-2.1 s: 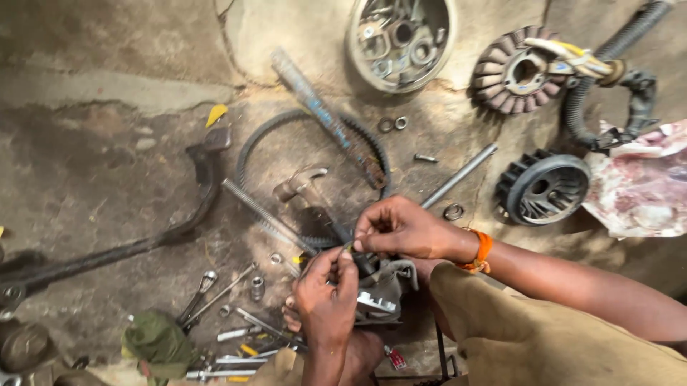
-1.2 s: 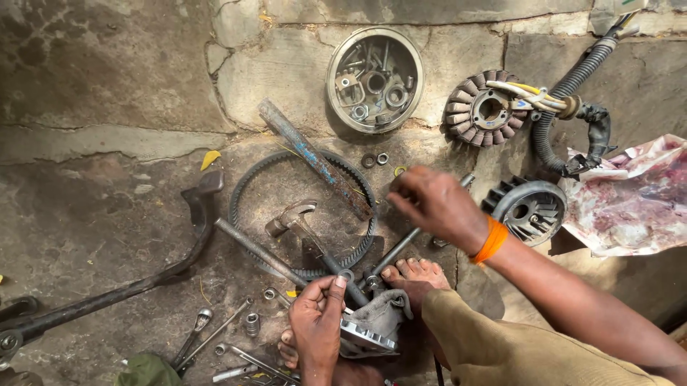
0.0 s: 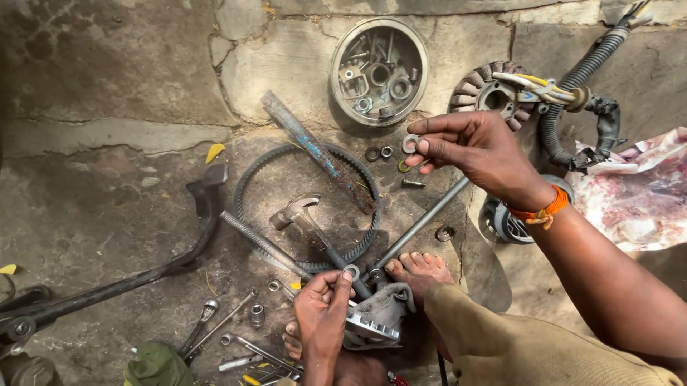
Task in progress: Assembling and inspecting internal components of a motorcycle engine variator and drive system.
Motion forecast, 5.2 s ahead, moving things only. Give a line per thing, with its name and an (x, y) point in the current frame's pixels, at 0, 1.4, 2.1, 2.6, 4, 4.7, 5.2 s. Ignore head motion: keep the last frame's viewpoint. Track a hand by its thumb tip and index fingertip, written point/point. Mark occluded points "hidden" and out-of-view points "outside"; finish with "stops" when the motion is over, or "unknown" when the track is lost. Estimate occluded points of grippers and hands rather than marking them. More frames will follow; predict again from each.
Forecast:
finned variator pulley plate: (371, 328) (373, 330) (351, 325) (355, 301) (205, 356) outside outside
wide silver flat washer: (410, 144) (353, 273) hidden hidden hidden hidden hidden
left hand: (347, 277)/(349, 276) (348, 279)/(356, 278) (324, 275)/(327, 275) (325, 280)/(334, 272) outside outside outside
right hand: (425, 143)/(410, 131) (357, 279)/(350, 271) (421, 116)/(405, 97) (590, 137)/(600, 116) outside/(169, 271) outside/(56, 342) outside/(27, 349)

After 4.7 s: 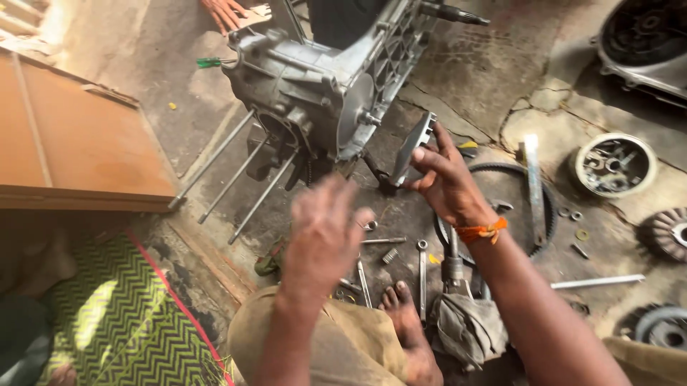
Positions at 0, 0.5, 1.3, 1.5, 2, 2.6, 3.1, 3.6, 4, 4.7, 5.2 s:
finned variator pulley plate: (413, 149) (404, 137) (375, 128) (370, 129) (363, 131) (367, 130) (375, 129) (388, 136) (385, 133) (382, 134) (490, 149)
left hand: (369, 214)/(349, 185) (330, 118)/(284, 70) (310, 124)/(284, 84) (306, 127)/(278, 86) (293, 130)/(279, 90) (290, 130)/(274, 93) (275, 147)/(278, 142) (289, 157)/(280, 155) (286, 157)/(283, 156) (290, 158)/(283, 157) (383, 171)/(377, 186)
right hand: (420, 153)/(422, 118) (399, 162)/(413, 110) (352, 174)/(393, 93) (349, 174)/(387, 96) (344, 173)/(380, 97) (350, 160)/(377, 114) (364, 151)/(399, 108) (382, 163)/(400, 123) (376, 162)/(392, 122) (357, 166)/(401, 115) (543, 154)/(518, 146)

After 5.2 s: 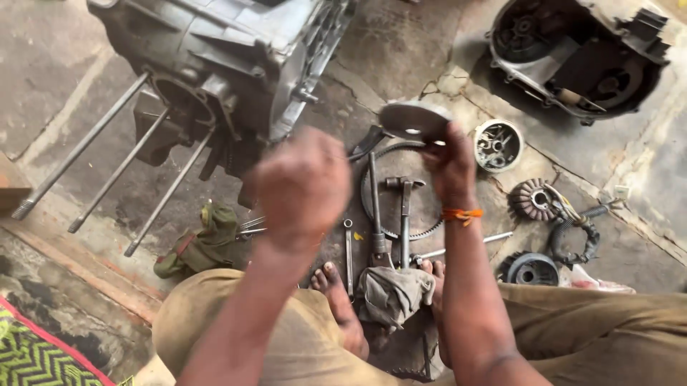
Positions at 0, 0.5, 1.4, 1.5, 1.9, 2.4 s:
finned variator pulley plate: (416, 121) (521, 142) (499, 131) (513, 132) (511, 124) (484, 127)
black toothed drive belt: (403, 191) (393, 187) (413, 272) (417, 275) (448, 317) (552, 383)
left hand: (322, 139)/(316, 156) (359, 199)/(351, 197) (411, 294)/(426, 270) (405, 313)/(420, 285) (422, 336)/(444, 303) outside
right hand: (461, 124)/(439, 118) (572, 148)/(533, 144) (556, 136)/(520, 119) (567, 139)/(532, 121) (562, 133)/(526, 120) (537, 126)/(505, 120)

